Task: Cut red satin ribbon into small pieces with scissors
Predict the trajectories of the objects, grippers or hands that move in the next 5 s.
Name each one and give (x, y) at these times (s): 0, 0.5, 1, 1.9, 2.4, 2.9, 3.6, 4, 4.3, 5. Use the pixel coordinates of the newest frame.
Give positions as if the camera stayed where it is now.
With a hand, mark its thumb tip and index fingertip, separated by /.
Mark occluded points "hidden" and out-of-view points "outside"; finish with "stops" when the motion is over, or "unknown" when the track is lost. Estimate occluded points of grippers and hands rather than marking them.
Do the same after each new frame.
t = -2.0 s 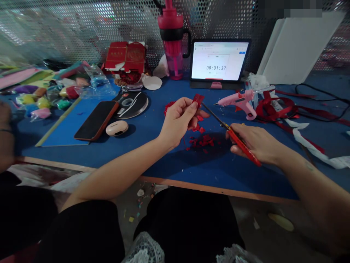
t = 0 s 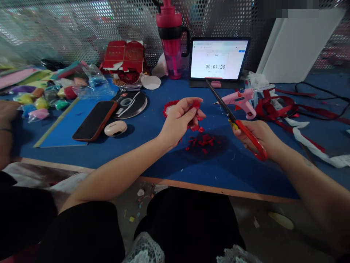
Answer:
scissors with red and yellow handles: (234, 121) (230, 127) (228, 131) (229, 131) (230, 129) (234, 122) (230, 130) (229, 133) (229, 132) (232, 122)
short red satin ribbon strip: (196, 107) (196, 101) (193, 99) (201, 107) (199, 109) (198, 104) (193, 98) (201, 105) (202, 106) (199, 107)
left hand: (197, 108)/(203, 103) (198, 101)/(194, 109) (194, 101)/(193, 108) (198, 108)/(197, 114) (199, 107)/(199, 113) (199, 106)/(200, 107) (194, 99)/(192, 107) (200, 108)/(198, 114) (201, 108)/(198, 114) (199, 105)/(202, 108)
right hand: (228, 132)/(240, 138) (227, 147)/(236, 143) (224, 150)/(238, 143) (224, 141)/(238, 145) (223, 139)/(238, 143) (230, 135)/(235, 137) (228, 146)/(234, 143) (224, 147)/(235, 144) (224, 144)/(237, 145) (229, 134)/(236, 141)

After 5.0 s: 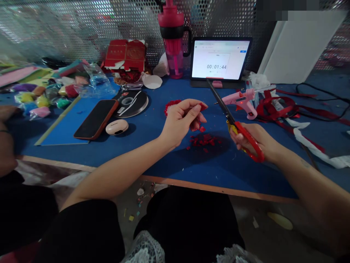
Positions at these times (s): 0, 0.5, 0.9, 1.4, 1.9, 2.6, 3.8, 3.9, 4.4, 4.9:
scissors with red and yellow handles: (233, 122) (230, 127) (229, 132) (229, 132) (232, 122) (230, 128) (228, 133) (228, 133) (234, 120) (230, 129)
short red satin ribbon strip: (201, 107) (199, 99) (204, 104) (203, 103) (197, 107) (198, 100) (203, 104) (203, 104) (198, 107) (197, 100)
left hand: (201, 104)/(204, 107) (198, 101)/(195, 106) (204, 104)/(197, 111) (203, 103)/(198, 110) (199, 103)/(200, 108) (199, 98)/(193, 108) (203, 103)/(197, 111) (203, 103)/(197, 111) (196, 104)/(201, 105) (197, 101)/(197, 104)
right hand: (230, 134)/(236, 141) (227, 144)/(236, 140) (224, 144)/(237, 143) (222, 143)/(237, 146) (229, 134)/(239, 142) (225, 147)/(234, 143) (223, 143)/(238, 147) (222, 144)/(237, 147) (230, 133)/(237, 141) (226, 147)/(238, 142)

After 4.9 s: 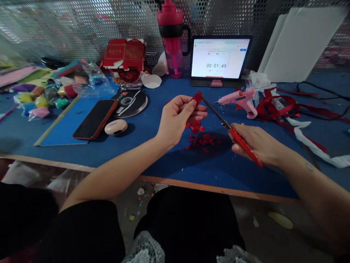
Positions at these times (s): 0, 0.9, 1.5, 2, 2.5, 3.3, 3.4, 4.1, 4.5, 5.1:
scissors with red and yellow handles: (230, 129) (229, 131) (229, 131) (229, 129) (234, 122) (230, 129) stops
short red satin ribbon strip: (196, 99) (204, 104) (204, 104) (200, 106) (197, 99) (197, 97) (198, 97) (205, 105) stops
left hand: (196, 100)/(196, 103) (203, 104)/(198, 110) (205, 104)/(198, 110) (203, 103)/(199, 109) (196, 102)/(197, 103) (195, 101)/(193, 105) (196, 101)/(193, 106) (203, 105)/(198, 109) stops
right hand: (226, 147)/(238, 142) (224, 144)/(238, 143) (223, 142)/(238, 145) (223, 140)/(238, 143) (230, 139)/(236, 139) (226, 146)/(238, 142) (226, 147)/(238, 142) (225, 142)/(239, 143) stops

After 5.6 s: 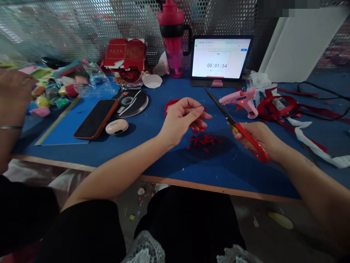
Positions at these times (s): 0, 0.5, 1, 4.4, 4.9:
scissors with red and yellow handles: (233, 122) (241, 111) (243, 110) outside outside
left hand: (207, 106)/(199, 110) (199, 143)/(202, 150) (148, 201)/(146, 211) (245, 126)/(242, 130) (291, 113)/(273, 112)
right hand: (228, 135)/(241, 141) (245, 123)/(244, 136) (247, 120)/(246, 136) (349, 89)/outside outside

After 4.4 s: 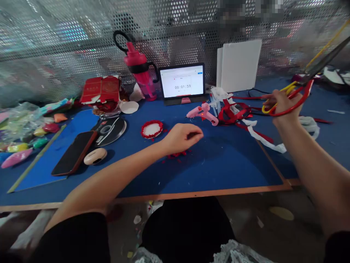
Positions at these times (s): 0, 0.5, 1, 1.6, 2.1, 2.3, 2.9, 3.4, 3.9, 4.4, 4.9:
scissors with red and yellow handles: (304, 80) (325, 86) outside (341, 84) (334, 85) (336, 84) (331, 84) (295, 90) (265, 93) (204, 108) (185, 117)
longer red satin ribbon strip: hidden hidden hidden hidden hidden hidden (257, 87) (244, 116) (225, 128) (186, 143) (173, 143)
left hand: (203, 136)/(204, 139) (243, 117)/(232, 117) (244, 100)/(248, 97) (227, 102)/(227, 102) (239, 98)/(242, 98) (228, 107)/(227, 103) (248, 75)/(250, 77) (235, 108)/(235, 109) (217, 129)/(223, 126) (189, 147)/(187, 144) (176, 148)/(174, 154)
right hand: (272, 94)/(276, 94) (288, 94)/(292, 96) (305, 90)/(309, 93) (298, 89)/(303, 96) (294, 92)/(297, 96) (297, 90)/(299, 96) (293, 89)/(294, 96) (283, 103)/(268, 110) (233, 126)/(249, 125) (183, 137)/(199, 130) (170, 147)/(186, 139)

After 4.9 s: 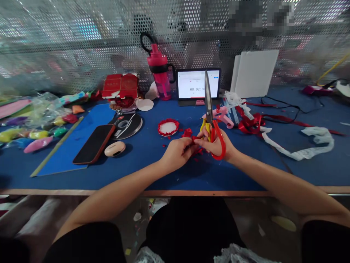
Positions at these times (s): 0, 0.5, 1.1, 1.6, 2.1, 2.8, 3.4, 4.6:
scissors with red and yellow handles: (210, 117) (212, 123) (208, 130) (207, 130) (226, 116) (204, 133) (207, 130) (204, 133)
longer red satin ribbon strip: (194, 141) (197, 152) (200, 153) (199, 154) (191, 149) (195, 153) stops
left hand: (197, 146)/(193, 152) (195, 156)/(183, 164) (198, 155)/(197, 159) (200, 160)/(196, 161) (196, 145)/(188, 146) (201, 151)/(196, 151) (200, 150)/(194, 152) (202, 154)/(201, 153)
right hand: (193, 144)/(208, 138) (204, 153)/(217, 142) (201, 157)/(213, 148) (202, 158)/(213, 147) (207, 135)/(219, 138) (196, 153)/(202, 151) stops

